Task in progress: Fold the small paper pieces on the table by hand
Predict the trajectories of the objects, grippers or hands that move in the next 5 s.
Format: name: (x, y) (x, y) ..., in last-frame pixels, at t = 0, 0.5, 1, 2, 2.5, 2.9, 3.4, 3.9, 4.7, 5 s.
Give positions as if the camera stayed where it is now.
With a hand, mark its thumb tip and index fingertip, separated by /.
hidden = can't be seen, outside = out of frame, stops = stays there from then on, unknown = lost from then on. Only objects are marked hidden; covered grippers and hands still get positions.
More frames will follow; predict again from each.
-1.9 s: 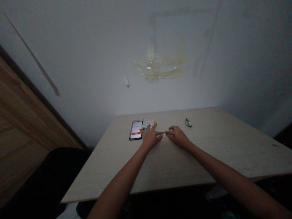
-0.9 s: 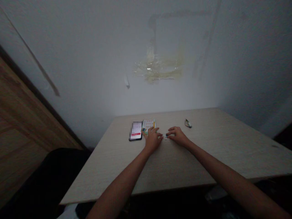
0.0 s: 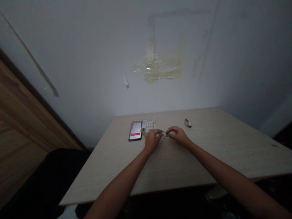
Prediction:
right hand: (168, 135)/(167, 133) (167, 134)/(166, 133) (167, 133)/(167, 134) (170, 129)/(170, 129) (171, 128)/(171, 129) (172, 128)/(172, 129) (172, 132)/(172, 132) (172, 133)/(170, 132) (168, 136)/(167, 134) (169, 135)/(167, 135)

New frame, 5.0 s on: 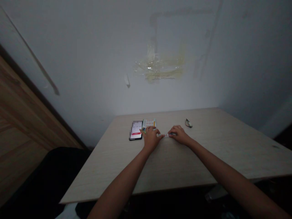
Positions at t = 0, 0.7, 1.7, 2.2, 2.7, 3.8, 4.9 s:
left hand: (164, 136)/(160, 135) (163, 135)/(160, 134) (164, 137)/(164, 136) (166, 139)/(166, 136) (166, 138)/(165, 136) stops

